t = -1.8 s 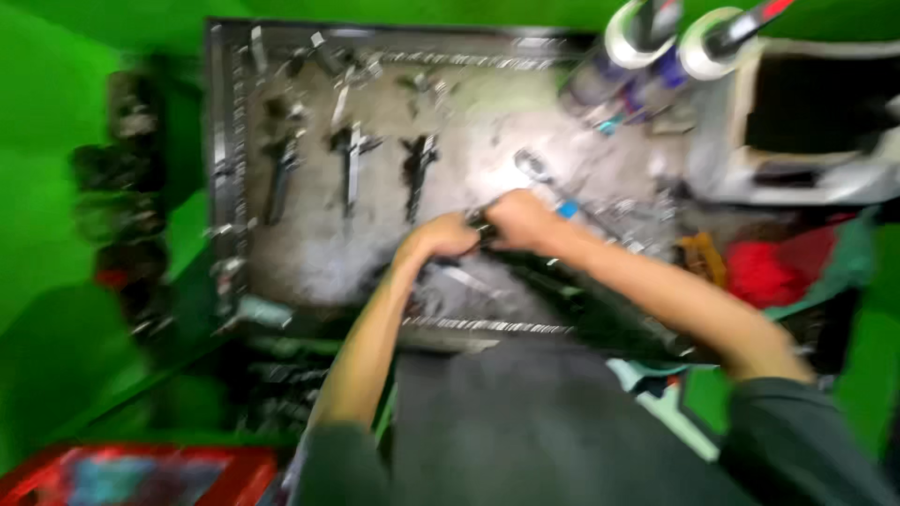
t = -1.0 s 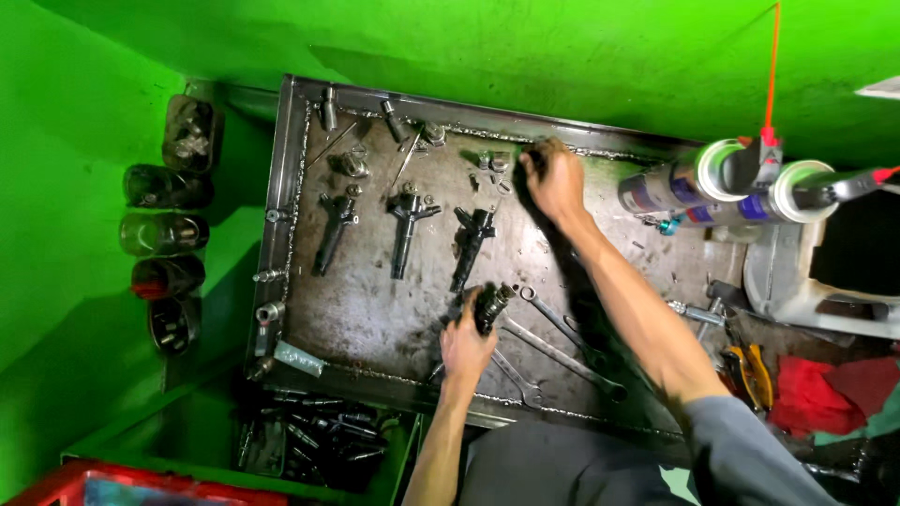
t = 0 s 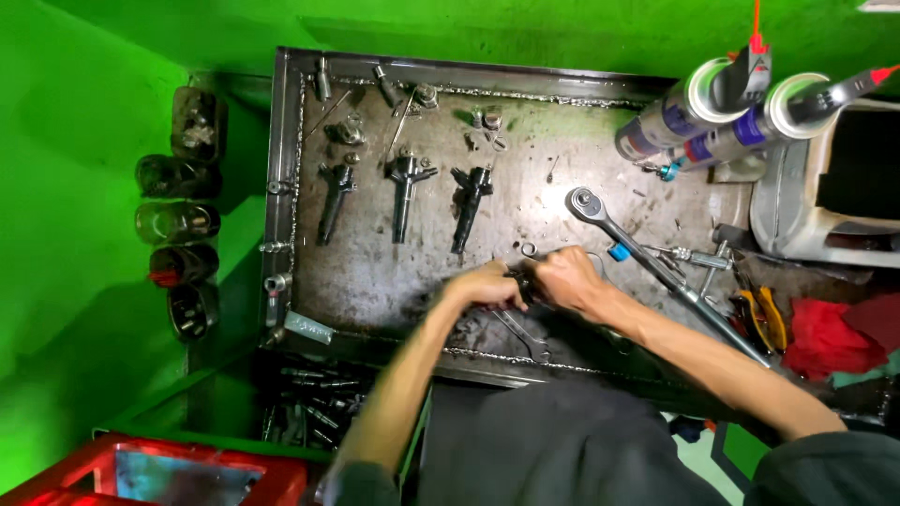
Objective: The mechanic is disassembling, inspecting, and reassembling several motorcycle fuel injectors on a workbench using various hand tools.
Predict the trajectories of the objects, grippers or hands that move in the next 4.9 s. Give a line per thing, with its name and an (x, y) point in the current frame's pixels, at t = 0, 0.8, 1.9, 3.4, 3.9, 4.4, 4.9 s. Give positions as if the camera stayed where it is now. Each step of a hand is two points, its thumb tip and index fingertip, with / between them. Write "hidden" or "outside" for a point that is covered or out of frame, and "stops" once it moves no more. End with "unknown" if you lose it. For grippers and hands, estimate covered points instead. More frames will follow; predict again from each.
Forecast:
black fuel injector: (517, 284) (488, 248) (497, 247) (508, 198) (522, 203) stops
round metal injector cap: hidden (563, 262) (584, 263) (545, 161) (543, 127) (566, 111) (542, 96)
left hand: (530, 305)/(518, 301) (528, 264)/(532, 227) (520, 247)/(506, 207) (531, 203)/(515, 191) (532, 214)/(511, 174) (534, 223)/(519, 181) (536, 223)/(520, 182)
right hand: (535, 289)/(547, 281) (555, 265)/(554, 251) (537, 263)/(534, 241) (558, 204)/(553, 179) (557, 185)/(546, 170) (574, 158)/(583, 138) (555, 174)/(562, 156)

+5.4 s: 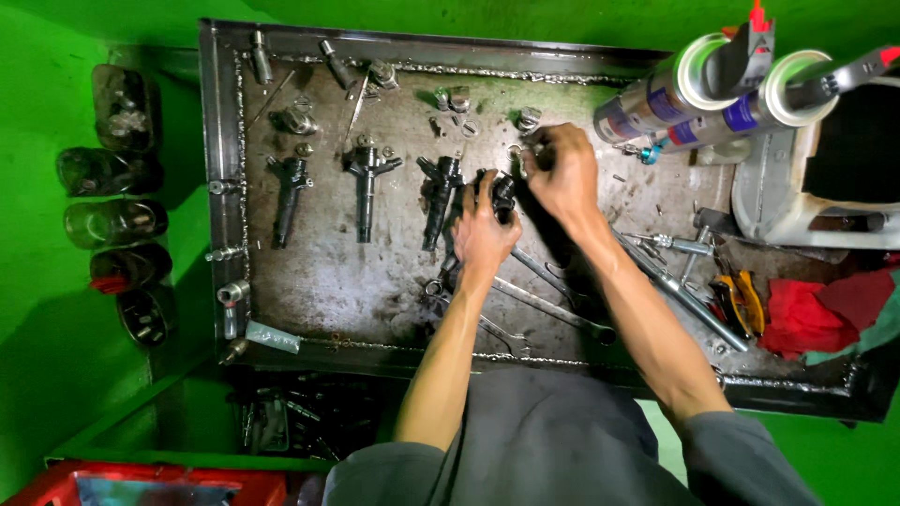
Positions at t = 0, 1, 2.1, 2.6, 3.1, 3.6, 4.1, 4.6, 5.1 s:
black fuel injector: (502, 195) (499, 199) (500, 202) (536, 223) (505, 224) (515, 243) (528, 243) (534, 267) (531, 230)
left hand: (513, 216)/(496, 172) (509, 215)/(495, 174) (510, 214)/(503, 177) (550, 237)/(559, 193) (516, 237)/(506, 218) (521, 259)/(515, 258) (535, 264)/(523, 258) (546, 264)/(546, 263) (547, 237)/(537, 250)
right hand: (526, 159)/(535, 140) (518, 186)/(519, 173) (539, 177)/(551, 172) (545, 220)/(516, 235) (555, 206)/(549, 202) (531, 188)/(538, 195) (534, 181)/(550, 202) (565, 198)/(582, 216) (555, 155)/(555, 171)

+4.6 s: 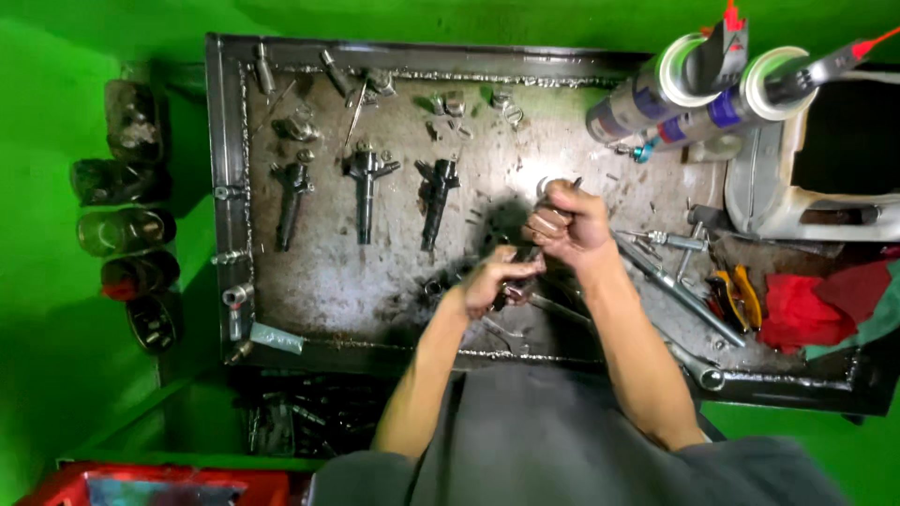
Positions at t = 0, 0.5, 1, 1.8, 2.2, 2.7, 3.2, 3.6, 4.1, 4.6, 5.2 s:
black fuel injector: (526, 261) (522, 226) (535, 236) (543, 253) (522, 223) (508, 229) (508, 231) (506, 227) (499, 228) (495, 230) (483, 216)
cylindrical metal nozzle nut: (538, 201) (542, 196) hidden hidden (547, 202) (534, 207) (533, 209) (542, 196) (540, 190) (538, 194) (540, 160)
left hand: (539, 259)/(539, 258) (539, 233)/(530, 246) (548, 245)/(537, 256) (559, 243)/(553, 260) (539, 248)/(516, 260) (527, 250)/(508, 256) (522, 250)/(503, 257) (515, 247)/(500, 255) (512, 245)/(497, 252) (506, 247)/(492, 251) (500, 232)/(483, 236)
right hand: (553, 193)/(570, 210) (543, 152)/(544, 167) (559, 150)/(570, 186) (589, 145)/(595, 186) (557, 217)/(565, 204) (539, 188)/(549, 209) (533, 202)/(538, 216) (561, 211)/(533, 185) (530, 216)/(531, 203) (523, 223)/(525, 212) (523, 181)/(526, 159)

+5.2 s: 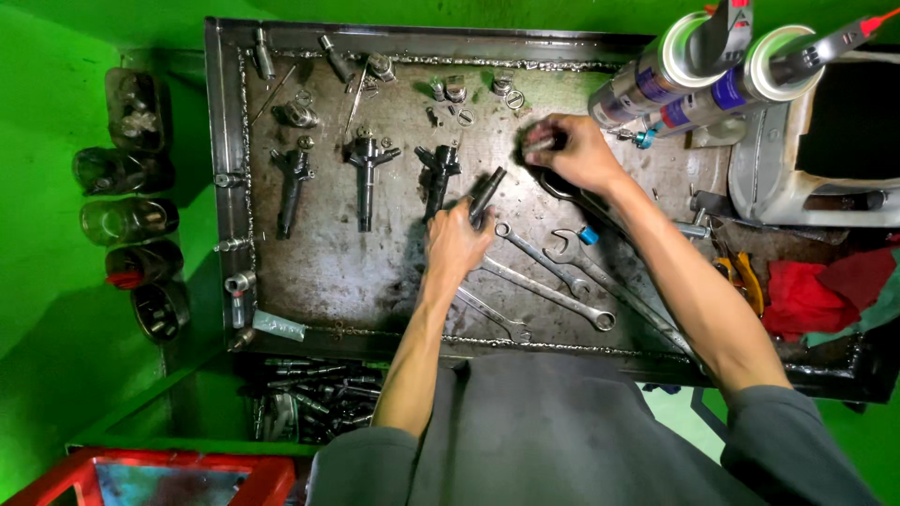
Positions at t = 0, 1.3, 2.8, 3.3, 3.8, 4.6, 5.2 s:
black fuel injector: (482, 201) (485, 189) (486, 191) (486, 192) (487, 192) (486, 206) (485, 224)
cylindrical metal nozzle nut: (540, 143) hidden (541, 71) (535, 82) stops
left hand: (499, 216)/(483, 220) (497, 204)/(477, 194) (500, 209)/(473, 191) (499, 213)/(479, 198) (498, 213)/(480, 200) (497, 225)/(485, 208) (490, 240)/(485, 231)
right hand: (522, 165)/(525, 142) (567, 126)/(529, 88) (538, 85)/(546, 54) (527, 191)/(530, 182) (542, 166)/(550, 157) (515, 184)/(518, 184) (531, 203)/(529, 200)

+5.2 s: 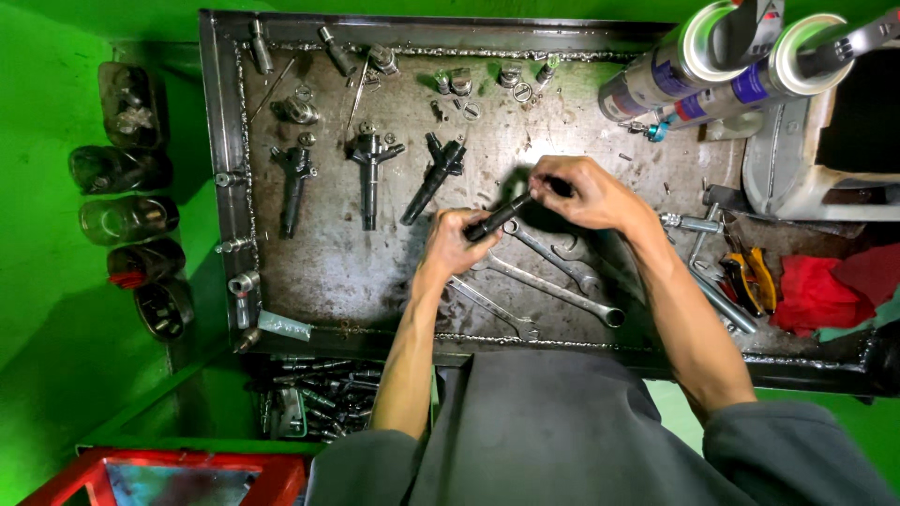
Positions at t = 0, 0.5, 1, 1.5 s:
black fuel injector: (492, 221) (495, 223) (493, 221) (490, 202)
right hand: (540, 199)/(538, 196) (532, 203)/(538, 200) (529, 204)/(532, 202) (548, 131)/(550, 129)

